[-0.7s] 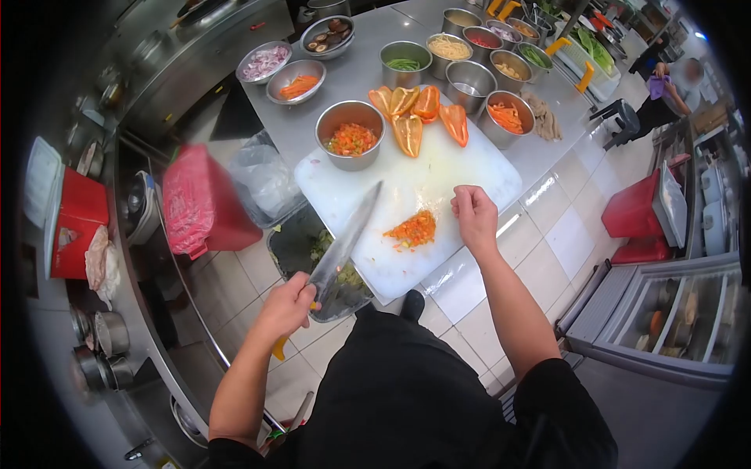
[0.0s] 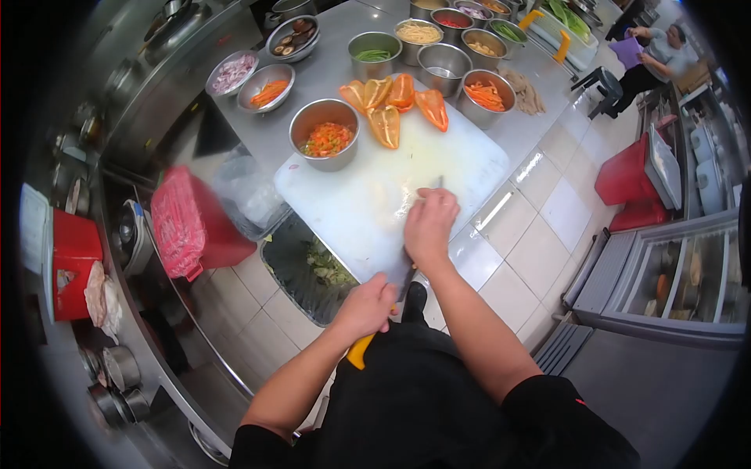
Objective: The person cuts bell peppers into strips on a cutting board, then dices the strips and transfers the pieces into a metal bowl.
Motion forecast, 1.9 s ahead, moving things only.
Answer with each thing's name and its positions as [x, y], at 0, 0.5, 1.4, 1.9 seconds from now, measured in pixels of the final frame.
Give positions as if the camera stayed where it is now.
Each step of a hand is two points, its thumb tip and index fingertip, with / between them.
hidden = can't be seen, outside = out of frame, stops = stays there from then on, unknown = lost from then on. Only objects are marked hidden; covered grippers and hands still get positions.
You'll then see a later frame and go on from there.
chef's knife with yellow handle: [402, 281] [322, 246] [302, 279] [308, 255]
left hand: [391, 286]/[389, 294] [320, 249]/[326, 258] [295, 294]/[301, 303] [300, 290]/[297, 272]
right hand: [415, 204]/[422, 191] [320, 122]/[315, 110] [436, 208]/[451, 200] [361, 157]/[365, 152]

